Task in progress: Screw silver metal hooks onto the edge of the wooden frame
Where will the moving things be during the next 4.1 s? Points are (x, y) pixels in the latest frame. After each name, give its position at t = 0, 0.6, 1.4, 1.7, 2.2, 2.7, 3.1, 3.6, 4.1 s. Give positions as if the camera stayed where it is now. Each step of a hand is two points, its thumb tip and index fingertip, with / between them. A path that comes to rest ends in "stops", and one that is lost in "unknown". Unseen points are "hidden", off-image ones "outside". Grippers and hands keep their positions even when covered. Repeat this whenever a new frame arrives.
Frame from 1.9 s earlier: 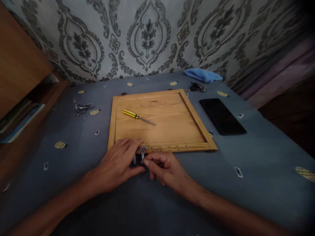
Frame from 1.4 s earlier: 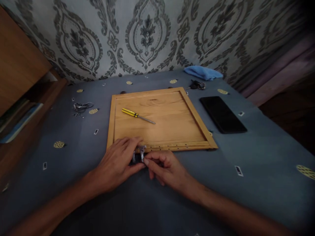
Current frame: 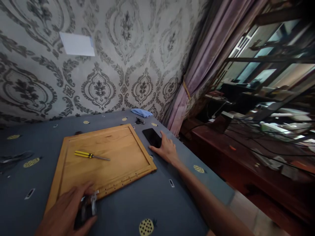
left hand: (89, 208)/(92, 186) (90, 208)/(93, 184) (90, 213)/(94, 182) (90, 214)/(94, 183) (90, 215)/(93, 181) stops
right hand: (150, 146)/(160, 131) (146, 144)/(148, 131) (102, 197)/(93, 197) (103, 197)/(91, 188) (107, 195)/(93, 188) (103, 205)/(89, 206) (103, 205)/(89, 206) (104, 205)/(91, 206) (104, 205)/(92, 207)

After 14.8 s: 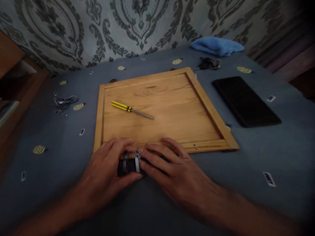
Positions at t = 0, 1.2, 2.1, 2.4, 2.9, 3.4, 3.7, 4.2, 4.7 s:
left hand: (134, 169)/(135, 147) (134, 168)/(135, 145) (135, 168)/(135, 147) (136, 170)/(135, 145) (136, 169)/(133, 140) (135, 169)/(134, 140) (135, 170)/(134, 141) (134, 168)/(134, 142) (134, 168)/(135, 145)

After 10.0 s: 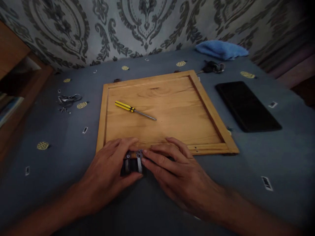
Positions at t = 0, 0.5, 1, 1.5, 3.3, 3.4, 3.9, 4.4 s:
left hand: (135, 169)/(139, 142) (135, 168)/(139, 142) (134, 168)/(139, 143) (144, 178)/(140, 142) unknown
right hand: (154, 169)/(140, 161) (151, 170)/(139, 162) (151, 172)/(139, 163) (159, 163)/(138, 160) (154, 164)/(135, 160) stops

